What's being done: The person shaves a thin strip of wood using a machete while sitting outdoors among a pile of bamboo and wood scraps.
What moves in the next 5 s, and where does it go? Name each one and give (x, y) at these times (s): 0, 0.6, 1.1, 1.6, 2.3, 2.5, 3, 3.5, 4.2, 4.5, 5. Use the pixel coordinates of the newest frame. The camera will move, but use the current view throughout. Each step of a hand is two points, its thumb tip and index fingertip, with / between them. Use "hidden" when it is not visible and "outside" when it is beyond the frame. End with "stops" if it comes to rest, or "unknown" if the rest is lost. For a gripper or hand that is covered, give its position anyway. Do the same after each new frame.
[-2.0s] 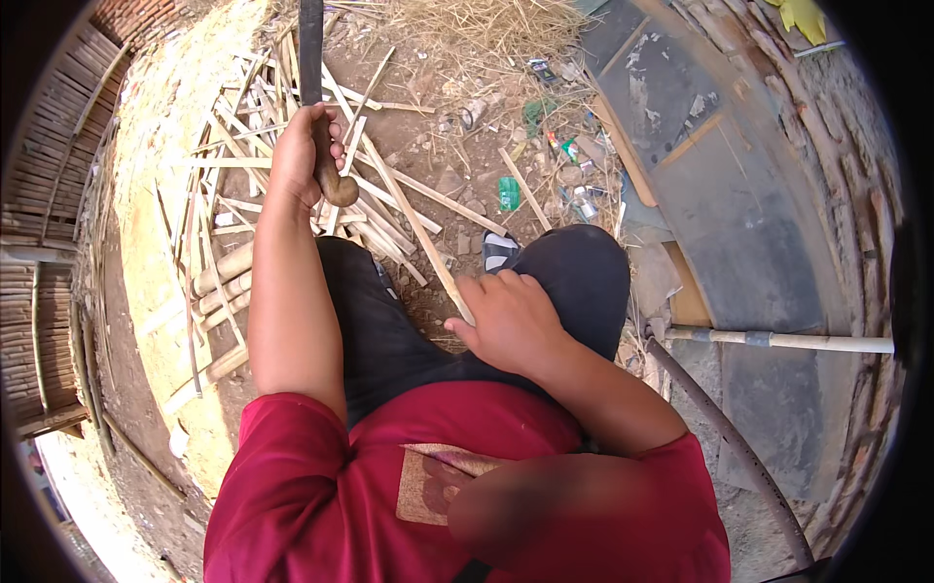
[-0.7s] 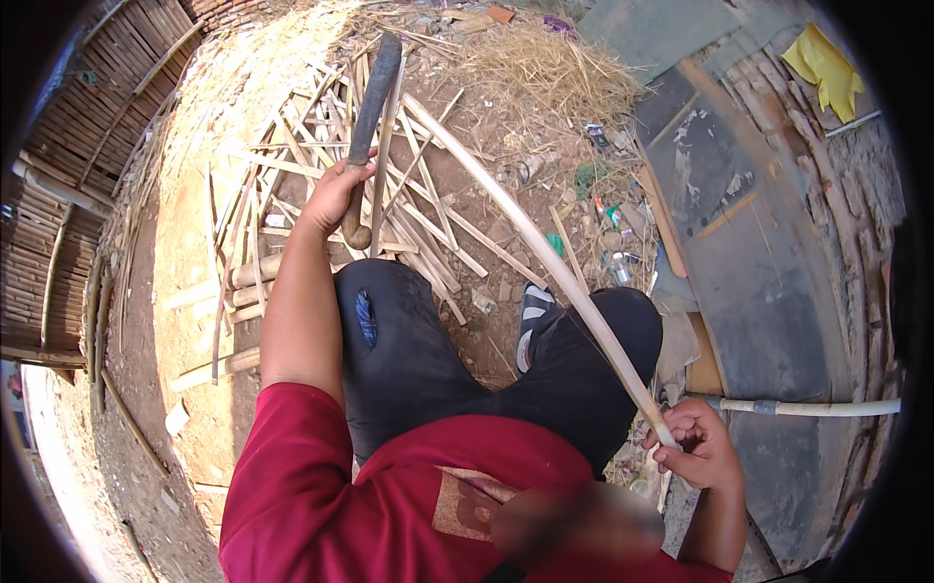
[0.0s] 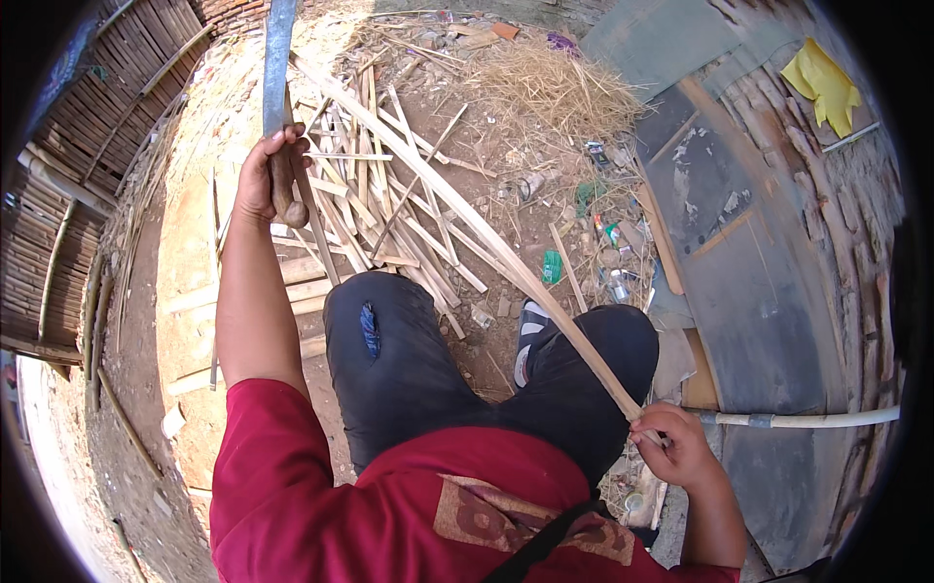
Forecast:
machete with wooden handle: (276, 95) (185, 126) (310, 58) (422, 29) (561, 143) (516, 184) (469, 100) (576, 70) (530, 113) (572, 105) (489, 135)
long pale bamboo strip: (304, 182) (210, 150) (307, 191) (375, 173) (267, 123) (261, 90) (315, 104) (282, 134) (449, 245) (457, 238) (449, 152)
long thin bamboo strip: (482, 233) (488, 164) (396, 77) (453, 46) (391, 97) (409, 100) (455, 123) (553, 200) stops
left hand: (281, 133)/(292, 137) (184, 164)/(197, 180) (333, 78)/(341, 103) (412, 125)/(387, 58) (280, 130)/(263, 126) (288, 82)/(267, 94) (336, 93)/(298, 127) (287, 130)/(293, 166) (388, 312)/(364, 280) (337, 409)/(323, 410) (350, 308)/(337, 330)
right hand: (636, 438)/(638, 426) (700, 314)/(695, 299) (471, 206)/(478, 176) (410, 149)/(418, 136) (614, 251)/(631, 218) (597, 260)/(615, 232) (571, 161)/(595, 147) (579, 149)/(578, 149) (513, 192)/(494, 180) (559, 168)/(530, 161) (559, 219)/(566, 186)

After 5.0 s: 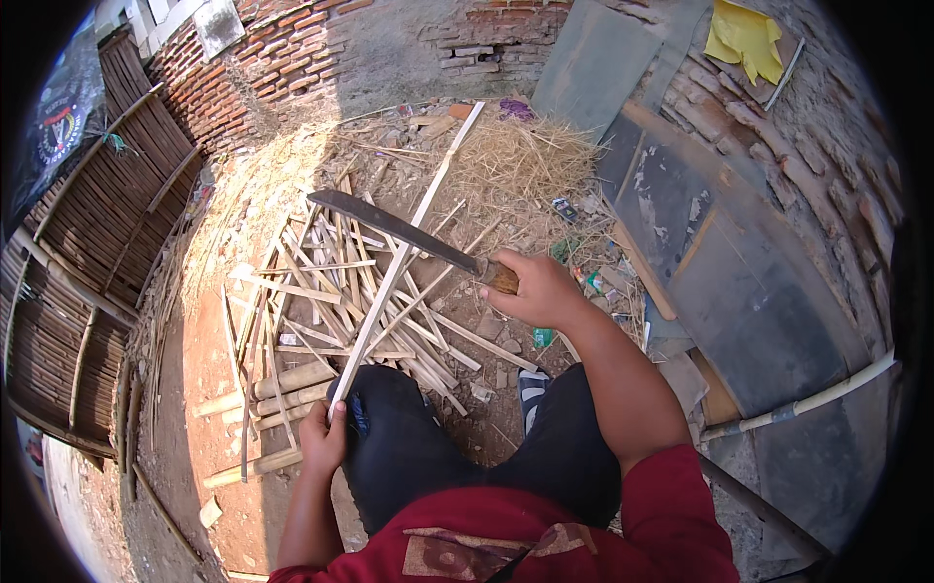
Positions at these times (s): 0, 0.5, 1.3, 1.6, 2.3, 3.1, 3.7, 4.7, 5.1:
machete with wooden handle: (416, 238) (446, 231) (479, 210) (482, 209) (438, 259) (450, 252) (508, 204) (522, 238) (400, 364)
long pale bamboo strip: (401, 255) (395, 288) (393, 295) (406, 300) (408, 294) (398, 322) (391, 307) (367, 334) (376, 342)
left hand: (342, 400)/(335, 420) (339, 445)/(336, 462) (334, 447)/(328, 465) (333, 447)/(329, 465) (334, 442)/(330, 460) (325, 455)/(319, 475) (327, 457)/(320, 473) (301, 447)/(294, 460) (326, 481)/(317, 485)
right hand: (492, 294)/(496, 261) (517, 280)/(522, 258) (513, 269)/(522, 267) (519, 272)/(523, 266) (504, 304)/(502, 283) (519, 283)/(523, 265) (535, 262)/(552, 239) (543, 275)/(563, 259) (473, 355)/(467, 335)

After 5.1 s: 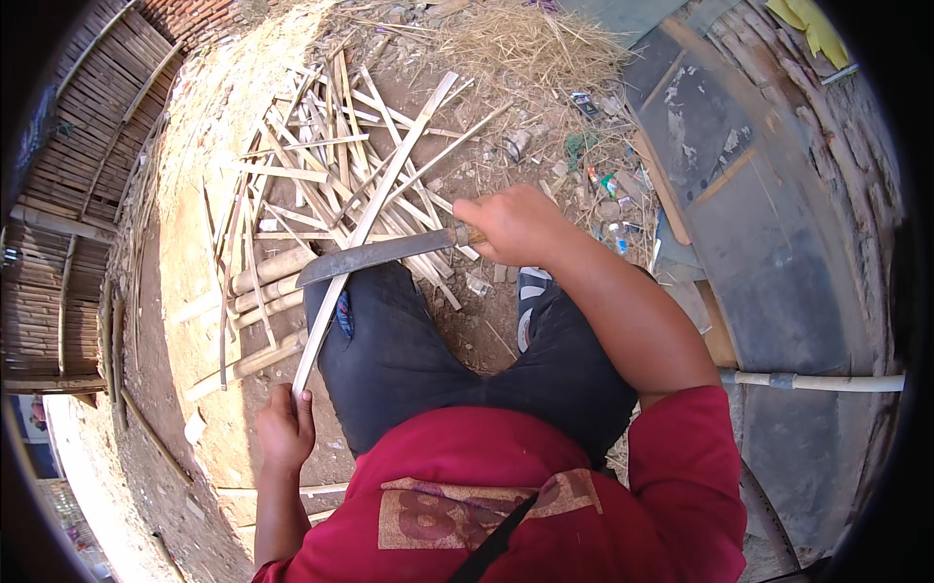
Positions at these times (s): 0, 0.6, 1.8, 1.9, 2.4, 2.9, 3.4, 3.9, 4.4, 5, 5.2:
machete with wooden handle: (394, 249) (437, 160) (423, 192) (410, 229) (415, 207) (504, 84) (436, 162) (476, 73) (543, 71) (487, 58) (496, 68)
long pale bamboo strip: (365, 223) (370, 231) (403, 221) (404, 224) (402, 227) (394, 215) (387, 208) (428, 167) (448, 176) (421, 159) (415, 190)
left hand: (304, 392)/(295, 397) (304, 399)/(299, 404) (316, 391)/(311, 399) (312, 394)/(309, 405) (309, 390)/(306, 406) (309, 385)/(306, 401) (308, 383)/(306, 400) (326, 341)/(322, 357) (371, 508)/(365, 507) (385, 503)/(383, 502) (379, 508)/(378, 505)
right hand: (482, 243)/(477, 219) (515, 189)/(512, 170) (521, 203)/(504, 178) (509, 217)/(490, 196) (513, 217)/(496, 187) (560, 150)/(563, 136) (523, 197)/(518, 168) (451, 165)/(463, 169) (482, 128)/(488, 124) (449, 106)/(456, 103) (454, 116)/(461, 115)

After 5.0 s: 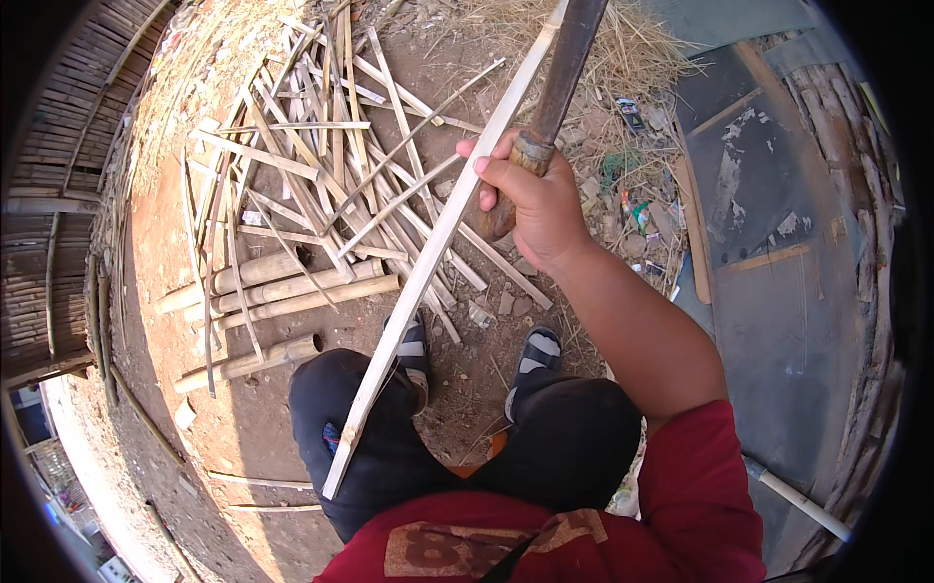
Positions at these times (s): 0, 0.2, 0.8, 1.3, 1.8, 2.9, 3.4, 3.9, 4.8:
machete with wooden handle: (555, 95) (569, 128) (651, 274) (391, 225) (404, 301) (402, 280) (395, 262) (427, 248) (468, 261)
long pale bamboo strip: (435, 245) (425, 295) (446, 376) (406, 313) (358, 291) (376, 297) (362, 287) (368, 290) (415, 298)
left hand: (373, 518)/(371, 513) (367, 519)/(365, 514) (254, 468)/(243, 452) (310, 449)/(294, 442) (308, 460)/(302, 462) (308, 460)/(297, 464) (303, 457)/(295, 461) (305, 453)/(294, 457) (312, 467)/(302, 469)
right hand: (484, 163)/(494, 160) (490, 190)/(501, 190) (511, 348)/(532, 341) (414, 383)/(427, 354) (504, 338)/(514, 306) (501, 333)/(511, 289) (493, 314)/(503, 275) (508, 314)/(521, 271) (558, 333)/(577, 303)

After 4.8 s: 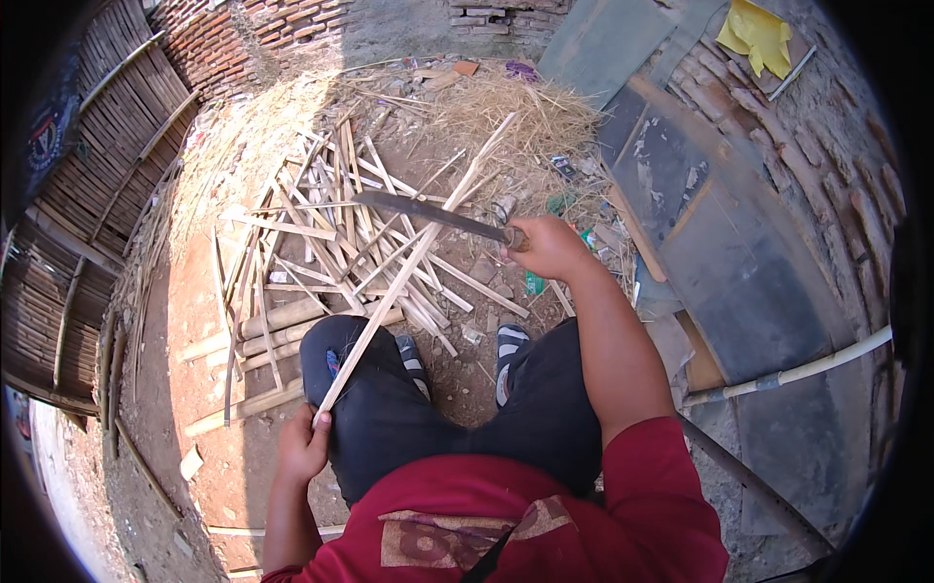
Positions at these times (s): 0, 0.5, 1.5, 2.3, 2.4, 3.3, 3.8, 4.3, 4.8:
machete with wooden handle: (442, 217) (455, 175) (507, 143) (443, 195) (495, 153) (451, 182) (504, 142) (477, 156) (461, 167)
long pale bamboo strip: (413, 259) (402, 264) (395, 268) (396, 260) (397, 258) (395, 256) (388, 268) stops
right hand: (508, 255)/(516, 238) (502, 222)/(509, 205) (524, 197)/(541, 182) (500, 251)/(509, 239) (515, 219)/(524, 213) (505, 239)/(507, 223) (522, 222)/(527, 211) (514, 222)/(519, 207) (503, 235)/(509, 219)

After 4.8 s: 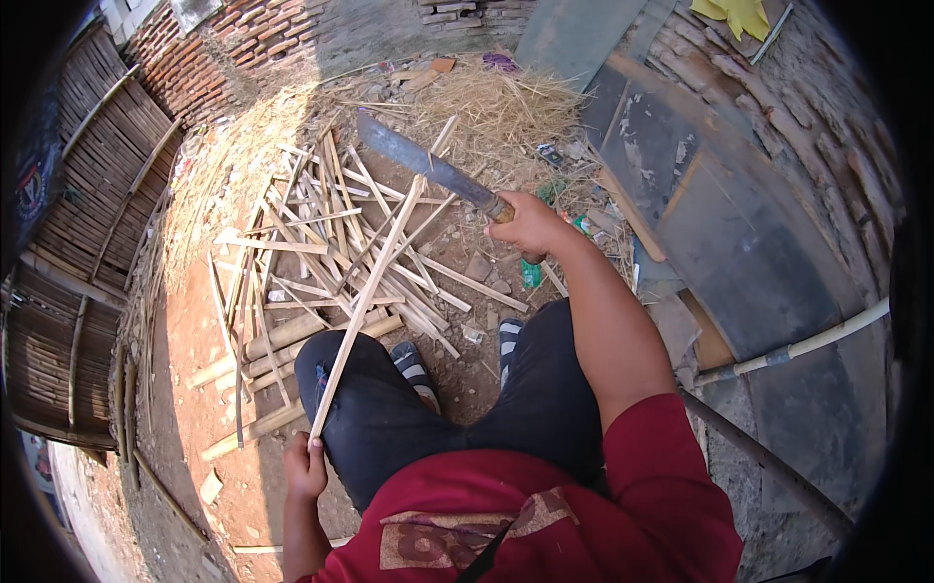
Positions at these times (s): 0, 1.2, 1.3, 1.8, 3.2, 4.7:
machete with wooden handle: (435, 169) (402, 230) (410, 202) (409, 201) (319, 252) (213, 360)
long pale bamboo strip: (376, 273) (375, 282) (370, 282) (368, 282) (325, 318) (197, 334)
left hand: (316, 437)/(315, 450) (316, 441)/(312, 455) (317, 441)/(312, 455) (320, 441)/(319, 455) (363, 330)/(344, 311) (257, 401)/(237, 393)
right hand: (486, 233)/(491, 216) (468, 254)/(466, 232) (480, 248)/(478, 227) (473, 246)/(476, 228) (328, 278)/(326, 296) (347, 348)/(350, 343)

